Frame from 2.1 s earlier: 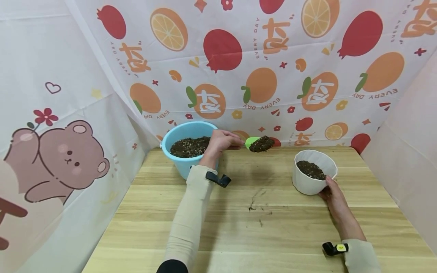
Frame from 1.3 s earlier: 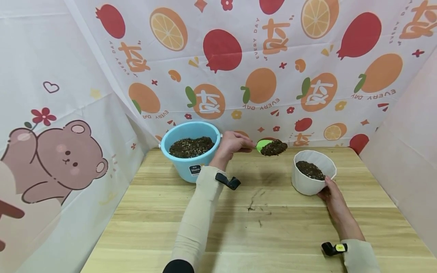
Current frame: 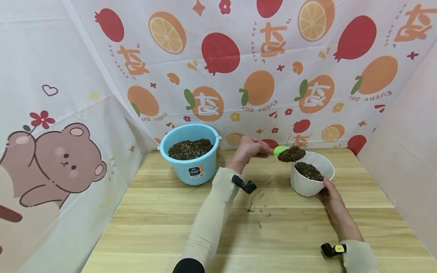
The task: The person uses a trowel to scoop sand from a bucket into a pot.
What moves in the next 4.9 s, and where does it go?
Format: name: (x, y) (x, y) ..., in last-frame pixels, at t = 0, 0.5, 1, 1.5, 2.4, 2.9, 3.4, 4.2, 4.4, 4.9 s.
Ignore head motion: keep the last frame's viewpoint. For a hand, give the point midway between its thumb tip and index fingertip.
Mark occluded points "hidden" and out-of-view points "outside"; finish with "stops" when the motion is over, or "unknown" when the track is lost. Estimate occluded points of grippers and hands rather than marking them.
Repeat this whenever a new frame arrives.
green leaf-shaped trowel with wooden handle: (277, 151) (282, 152) (287, 154) (293, 156) (299, 160) (301, 162) (303, 163) (306, 163) stops
left hand: (261, 148) (266, 150) (271, 152) (277, 155) (285, 159) (287, 163) (290, 166) (291, 168) (291, 168) (291, 171)

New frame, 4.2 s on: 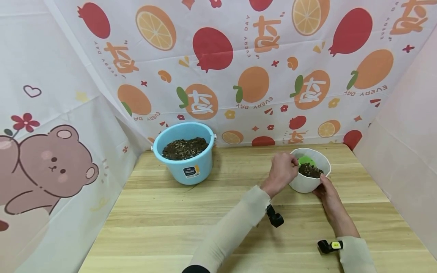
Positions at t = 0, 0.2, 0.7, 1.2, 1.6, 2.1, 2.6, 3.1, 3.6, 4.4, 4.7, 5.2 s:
green leaf-shaped trowel with wooden handle: (302, 161) (302, 161) (302, 163) (302, 165) (301, 165) (300, 163) (299, 163) (297, 162) (293, 159) (283, 155) (278, 151) (272, 149)
left hand: (287, 166) (287, 166) (287, 169) (286, 170) (286, 170) (286, 170) (285, 170) (283, 168) (278, 166) (268, 159) (263, 156) (257, 153)

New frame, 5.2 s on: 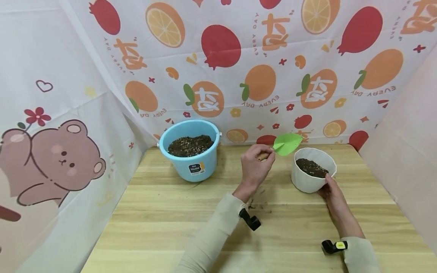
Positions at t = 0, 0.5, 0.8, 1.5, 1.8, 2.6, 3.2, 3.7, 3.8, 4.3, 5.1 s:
green leaf-shaped trowel with wooden handle: (278, 147) (269, 146) (262, 145) (251, 142) (245, 141) (236, 139) (226, 136) (213, 136) (210, 136) (199, 135) (186, 139)
left hand: (263, 152) (254, 150) (246, 149) (234, 146) (228, 145) (218, 142) (208, 140) (195, 138) (192, 138) (179, 139) (167, 143)

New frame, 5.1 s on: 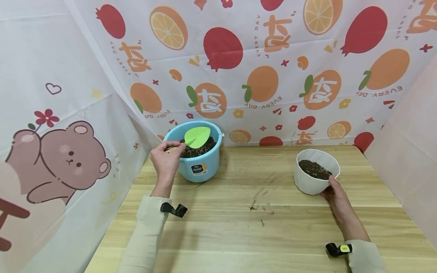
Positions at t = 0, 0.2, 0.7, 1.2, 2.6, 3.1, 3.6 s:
green leaf-shaped trowel with wooden handle: (188, 140) (188, 142) (189, 144) (193, 152) (192, 151) (190, 151) hidden
left hand: (170, 144) (169, 145) (171, 145) (176, 146) (179, 149) (181, 144) unknown

